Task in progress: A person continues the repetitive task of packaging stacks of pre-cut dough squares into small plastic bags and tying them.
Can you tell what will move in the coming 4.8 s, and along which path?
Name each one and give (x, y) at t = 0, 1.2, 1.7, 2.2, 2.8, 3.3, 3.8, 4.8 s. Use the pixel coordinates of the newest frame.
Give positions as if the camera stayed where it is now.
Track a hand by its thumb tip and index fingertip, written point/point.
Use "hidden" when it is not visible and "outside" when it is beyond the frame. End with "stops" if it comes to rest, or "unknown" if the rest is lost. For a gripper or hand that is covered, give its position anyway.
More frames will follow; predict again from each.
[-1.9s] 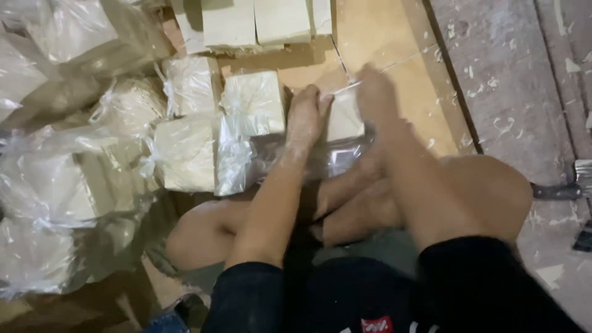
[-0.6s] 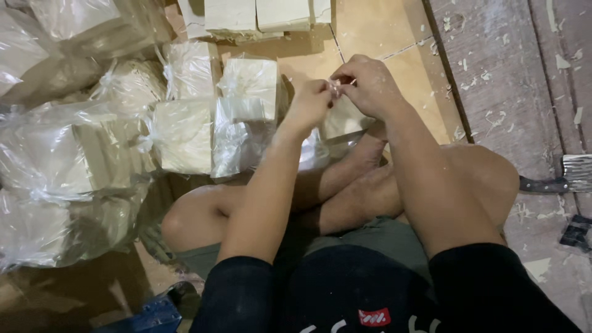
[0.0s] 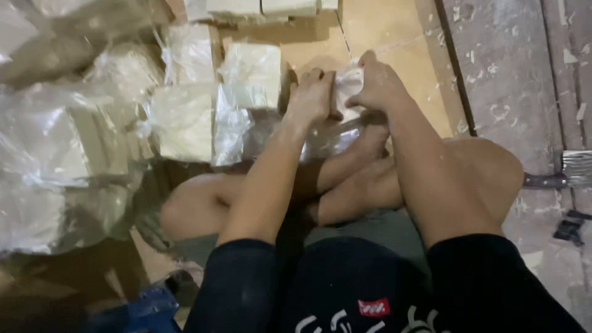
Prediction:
bagged stack of dough squares: (346, 94) (244, 78) (250, 79) stops
clear plastic bag: hidden (317, 139) (268, 187) (313, 268) (352, 257) (333, 236) (360, 250) (378, 225)
left hand: (341, 121)/(331, 86) (261, 123)/(221, 79) (241, 185)/(241, 173) (278, 229)/(271, 217) (360, 262)/(342, 227) (314, 226)/(314, 222) (338, 238)/(337, 235) (195, 165)/(191, 173)
right hand: (346, 109)/(362, 76) (330, 131)/(331, 106) (265, 212)/(253, 168) (317, 243)/(334, 249) (345, 220)/(358, 218) (354, 232)/(381, 224) (354, 246)/(361, 231) (385, 209)/(401, 224)

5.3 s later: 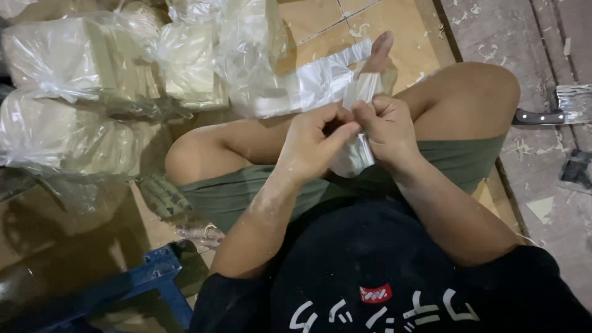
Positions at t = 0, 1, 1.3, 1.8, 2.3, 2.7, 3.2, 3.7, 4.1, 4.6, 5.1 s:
stack of dough squares: outside outside outside outside outside outside outside outside (340, 29) (319, 18) outside
clear plastic bag: (356, 134) (346, 105) (347, 89) (322, 83) (428, 53) (349, 62) (358, 47) (338, 42) (369, 52) (322, 18) (353, 1)
left hand: (357, 122)/(354, 117) (335, 112)/(322, 93) (375, 125)/(363, 115) (276, 75)/(284, 75) (296, 93)/(301, 78) outside outside outside (339, 61)/(318, 6) (313, 9)/(311, 5) outside
right hand: (349, 101)/(366, 124) (386, 82)/(387, 101) (361, 93)/(369, 104) (377, 102)/(390, 105) outside (382, 16)/(398, 29) (383, 27)/(386, 3) (366, 2)/(385, 9) outside/(388, 19) (368, 67)/(361, 81) (356, 24)/(348, 46)

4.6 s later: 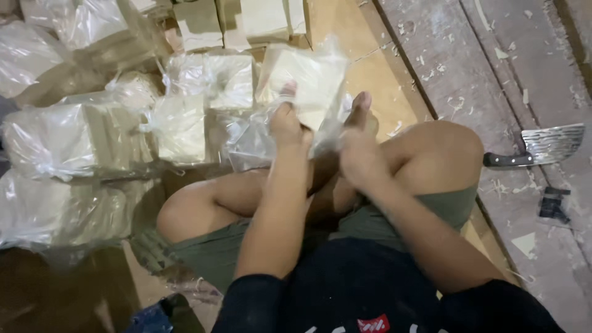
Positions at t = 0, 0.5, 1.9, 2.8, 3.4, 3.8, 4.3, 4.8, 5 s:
stack of dough squares: (302, 85) (336, 62) (321, 83) (314, 82) (332, 88) (321, 73) (317, 70) (318, 72) (320, 75)
clear plastic bag: (303, 88) (331, 69) (319, 83) (314, 82) (332, 86) (321, 72) (317, 69) (319, 69) (321, 72)
left hand: (295, 81)/(294, 75) (319, 61)/(296, 47) (271, 65)/(277, 54) (309, 49)/(322, 40) (320, 60)/(319, 63) (329, 45)/(328, 50) (325, 34)/(321, 39) (316, 57)/(321, 42) (321, 73)/(316, 56)
right hand: (348, 131)/(342, 139) (335, 92)/(329, 111) (352, 83)/(349, 92) (325, 95)/(333, 96) (333, 58)/(329, 40) (330, 46)/(332, 38) (352, 29)/(354, 29) (327, 41)/(325, 42) (328, 45)/(327, 54)

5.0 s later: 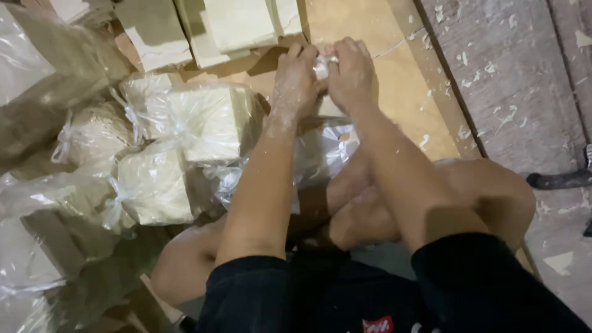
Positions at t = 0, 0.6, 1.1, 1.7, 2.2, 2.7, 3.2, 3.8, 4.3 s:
stack of dough squares: (325, 88) (330, 100) (339, 106) (328, 105) (335, 95) (186, 124) (189, 117) stops
clear plastic bag: (325, 83) (330, 97) (339, 104) (328, 104) (334, 93) (185, 126) (185, 119) stops
clear plastic bag: (231, 183) (231, 183) (231, 183) (231, 183) (231, 183) (252, 191) (252, 208) (304, 260) (304, 307)
left hand: (326, 84)/(318, 62) (297, 62)/(301, 77) (319, 74)/(319, 64) (321, 68)/(310, 76) (328, 113)/(321, 86) (181, 132)/(123, 85) (190, 176)/(136, 164) (270, 246)/(266, 238) (265, 304)/(258, 294)
right hand: (333, 51)/(332, 60) (351, 69)/(370, 66) (334, 70)/(313, 47) (341, 60)/(340, 65) (327, 115)/(335, 90) (266, 146)/(280, 129) (250, 186)/(263, 184) (357, 254)/(355, 244) (333, 282)/(352, 292)

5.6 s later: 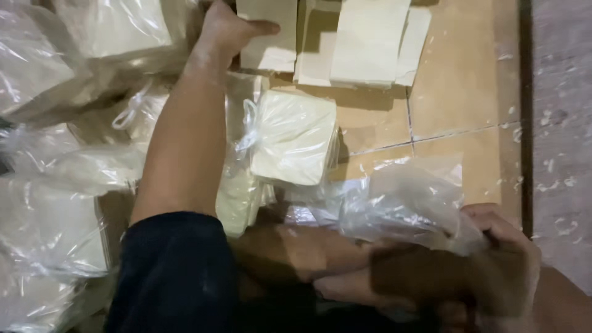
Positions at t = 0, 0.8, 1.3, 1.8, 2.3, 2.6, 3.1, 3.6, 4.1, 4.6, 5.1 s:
stack of dough squares: (268, 35) (266, 252) outside (407, 203) (443, 168) (443, 176) (440, 264) (465, 325) (430, 218) (414, 204) (419, 172)
clear plastic bag: (407, 205) (404, 256) outside (397, 211) (427, 187) (432, 179) (436, 260) (461, 307) (431, 215) (414, 201) (421, 170)
left hand: (283, 33)/(257, 13) (248, 277)/(205, 171) outside (417, 199)/(378, 165) (448, 166)/(416, 127) (399, 171)/(409, 141) (394, 226)/(439, 217) (450, 291)/(480, 288) (425, 189)/(422, 187) (447, 170)/(445, 180) (383, 175)/(403, 141)
right hand: (457, 238)/(458, 237) (460, 248)/(486, 272) outside (399, 295)/(394, 291) (410, 266)/(404, 284) (441, 232)/(437, 233) (483, 265)/(477, 273) (492, 315)/(473, 268) (451, 190)/(457, 180) (450, 176)/(449, 167) (491, 150)/(486, 137)

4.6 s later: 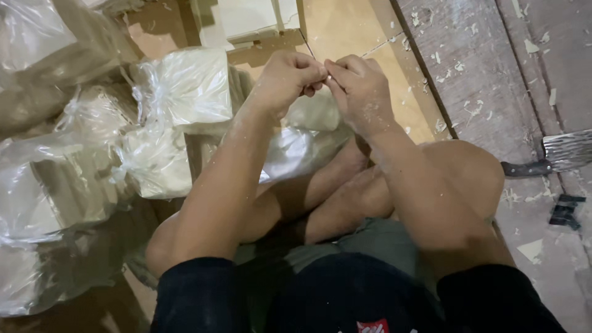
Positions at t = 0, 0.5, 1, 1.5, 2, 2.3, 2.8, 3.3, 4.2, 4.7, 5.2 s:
stack of dough squares: (313, 109) (328, 96) (316, 99) (326, 102) (328, 103) (329, 109) (318, 106) (326, 100) (153, 158) (141, 185) (141, 185)
clear plastic bag: (313, 107) (328, 93) (315, 95) (326, 99) (327, 100) (329, 108) (318, 104) (325, 100) (153, 159) (139, 186) (139, 186)
clear plastic bag: hidden hidden hidden hidden hidden hidden hidden hidden (278, 158) (276, 176) (332, 289)
left hand: (326, 72)/(328, 80) (299, 108)/(304, 73) (322, 101)/(313, 78) (294, 77)/(290, 90) (320, 76)/(312, 79) (313, 85)/(312, 79) (314, 68)/(310, 77) (316, 120)/(314, 75) (126, 191)/(90, 154) (233, 239)/(214, 201) (287, 283)/(282, 282)
right hand: (329, 74)/(325, 68) (375, 57)/(366, 48) (333, 79)/(328, 75) (352, 77)/(365, 79) (322, 77)/(305, 54) (327, 76)/(309, 61) (318, 73)/(314, 68) (320, 109)/(327, 84) (301, 146)/(301, 136) (323, 165)/(321, 166) (369, 261)/(375, 269)

